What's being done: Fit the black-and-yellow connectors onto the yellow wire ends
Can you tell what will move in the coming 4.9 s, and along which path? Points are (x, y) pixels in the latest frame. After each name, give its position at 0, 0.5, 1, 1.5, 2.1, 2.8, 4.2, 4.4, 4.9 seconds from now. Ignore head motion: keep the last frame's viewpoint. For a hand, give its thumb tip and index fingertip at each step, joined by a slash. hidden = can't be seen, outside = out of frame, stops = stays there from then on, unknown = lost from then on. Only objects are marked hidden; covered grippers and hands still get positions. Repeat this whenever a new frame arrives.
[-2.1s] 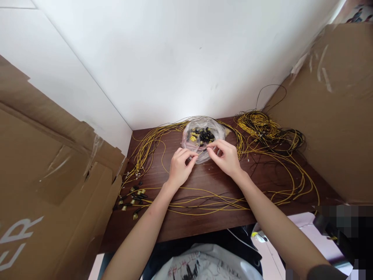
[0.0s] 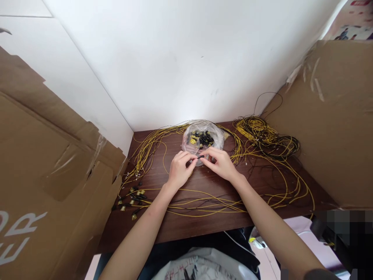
small black connector: (199, 157) (200, 154) (200, 153) (205, 148) (199, 156) (205, 149) (209, 149) (206, 152) (202, 156)
right hand: (202, 159)/(199, 157) (204, 155)/(201, 153) (204, 154)/(202, 152) (210, 149)/(207, 147) (203, 157)/(200, 155) (209, 150)/(207, 148) (211, 150)/(210, 150) (210, 152)/(208, 152) (205, 157)/(204, 157)

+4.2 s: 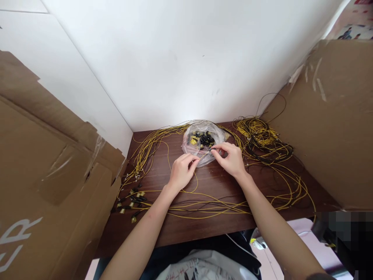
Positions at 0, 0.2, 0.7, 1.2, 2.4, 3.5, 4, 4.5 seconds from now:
small black connector: (210, 149) (207, 153) (203, 157) (209, 150) (223, 144) (234, 145) (238, 148) (236, 150)
right hand: (212, 151)/(211, 151) (211, 153)/(209, 153) (206, 158)/(205, 158) (212, 152)/(210, 151) (226, 143)/(225, 142) (241, 148)/(235, 145) (247, 149)/(239, 148) (243, 150)/(237, 150)

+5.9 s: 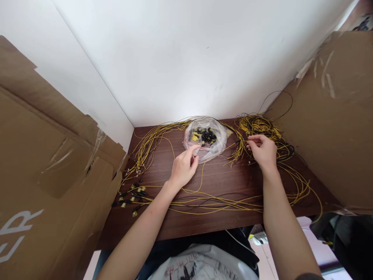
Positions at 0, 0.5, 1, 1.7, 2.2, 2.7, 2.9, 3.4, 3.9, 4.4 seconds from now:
small black connector: (247, 141) (247, 143) (248, 142) (232, 137) (206, 153) (203, 156) stops
single yellow wire: (203, 165) (207, 165) (208, 167) (208, 170) (208, 173) (207, 176) (205, 177) (204, 179) (213, 193) (214, 194)
left hand: (197, 158)/(200, 147) (197, 158)/(200, 148) (197, 158)/(202, 150) (198, 158)/(203, 154) (204, 160)/(205, 152) (201, 159)/(203, 155) stops
right hand: (249, 141)/(247, 139) (248, 145)/(247, 142) (250, 144)/(248, 143) (237, 138)/(237, 135) (210, 154)/(208, 151) (206, 158)/(203, 153) (206, 157)/(204, 155) (206, 157)/(207, 160) (207, 157)/(206, 155) (208, 156)/(208, 158)

